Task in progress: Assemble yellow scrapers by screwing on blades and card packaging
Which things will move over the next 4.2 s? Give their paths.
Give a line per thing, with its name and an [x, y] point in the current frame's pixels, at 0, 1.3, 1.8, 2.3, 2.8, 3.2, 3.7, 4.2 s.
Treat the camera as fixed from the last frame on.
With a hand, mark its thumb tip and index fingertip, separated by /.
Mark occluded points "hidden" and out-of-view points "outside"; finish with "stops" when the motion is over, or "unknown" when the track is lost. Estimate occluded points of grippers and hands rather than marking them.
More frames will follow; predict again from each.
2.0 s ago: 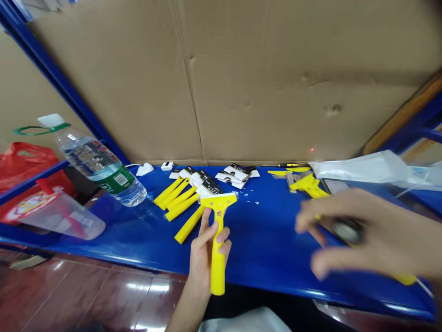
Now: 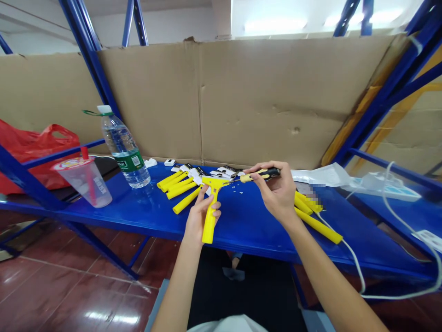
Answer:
black and yellow screwdriver: [256, 175] [262, 181] [261, 183] [252, 170] [239, 165] [239, 167] [239, 167] [242, 164]
right hand: [252, 173]/[263, 168] [254, 184]/[271, 179] [254, 185]/[271, 181] [248, 176]/[256, 157] [235, 166]/[241, 152] [235, 168]/[241, 150] [235, 167]/[245, 148] [237, 166]/[249, 146]

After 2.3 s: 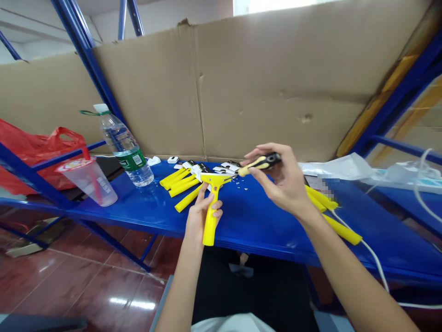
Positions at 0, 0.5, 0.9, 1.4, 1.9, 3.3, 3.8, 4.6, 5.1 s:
black and yellow screwdriver: [253, 166] [241, 161] stops
right hand: [249, 172]/[258, 151] [236, 162]/[243, 146] [236, 164]/[243, 144] [237, 163]/[248, 142] [239, 162]/[252, 139] [234, 166]/[248, 140] stops

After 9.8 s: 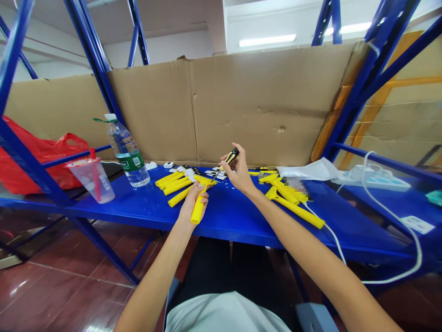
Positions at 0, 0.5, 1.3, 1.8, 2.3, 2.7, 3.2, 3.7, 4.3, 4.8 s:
right hand: [222, 162]/[231, 144] [223, 162]/[230, 148] [222, 162]/[228, 149] [221, 163]/[227, 146] [222, 162]/[228, 148] [230, 153]/[240, 142] [225, 157]/[235, 146] [223, 160]/[232, 147] [222, 160]/[228, 148] [225, 158]/[230, 144]

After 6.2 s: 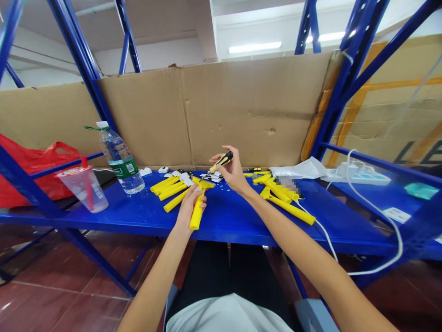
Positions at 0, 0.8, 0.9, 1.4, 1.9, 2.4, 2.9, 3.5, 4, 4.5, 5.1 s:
yellow scraper: [199, 203] [200, 204] [202, 204] [218, 212] [220, 212] [219, 213] [220, 214] [220, 213] [220, 214] [219, 212] [212, 208]
black and yellow screwdriver: [220, 163] [223, 163] [225, 161] [260, 185] [263, 188] [263, 190] [265, 189] [262, 188] [262, 187] [266, 187] [269, 200]
left hand: [204, 191]/[197, 183] [208, 191]/[200, 182] [209, 192]/[202, 183] [229, 200]/[223, 189] [232, 202]/[226, 191] [232, 203]/[226, 192] [234, 203]/[227, 193] [232, 202]/[226, 192] [233, 202]/[226, 193] [232, 202]/[224, 190] [217, 198]/[213, 183]
right hand: [215, 165]/[223, 149] [216, 161]/[224, 149] [218, 160]/[225, 147] [261, 188]/[265, 176] [263, 191]/[267, 180] [259, 189]/[267, 186] [263, 185]/[272, 183] [258, 191]/[269, 181] [255, 191]/[269, 182] [262, 184]/[277, 180] [268, 182]/[275, 180]

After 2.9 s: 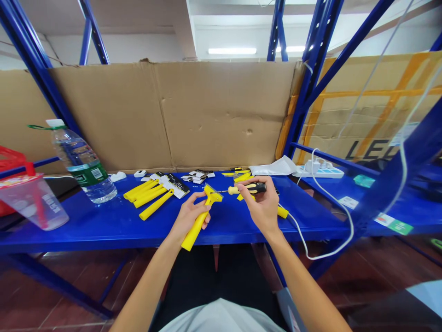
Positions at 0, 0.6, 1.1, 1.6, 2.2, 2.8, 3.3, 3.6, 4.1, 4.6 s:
yellow scraper: [200, 218] [200, 216] [200, 217] [199, 216] [191, 213] [212, 206] [202, 196] [208, 202] [248, 198] [265, 175]
black and yellow screwdriver: [242, 189] [239, 188] [239, 188] [243, 187] [246, 199] [247, 206] [248, 207] [242, 210] [262, 203] [271, 203]
left hand: [214, 205]/[207, 195] [212, 204]/[206, 194] [213, 204]/[206, 194] [211, 204]/[204, 192] [195, 201]/[191, 186] [222, 210]/[216, 197] [201, 193]/[214, 194] [207, 196]/[220, 210] [234, 213]/[233, 221] [203, 177]/[198, 173]
right hand: [240, 185]/[249, 183] [235, 191]/[245, 181] [233, 191]/[245, 182] [239, 185]/[253, 180] [244, 182]/[252, 179] [232, 189]/[241, 197] [231, 190]/[229, 187] [221, 199]/[217, 190] [239, 189]/[251, 190] [268, 171]/[264, 173]

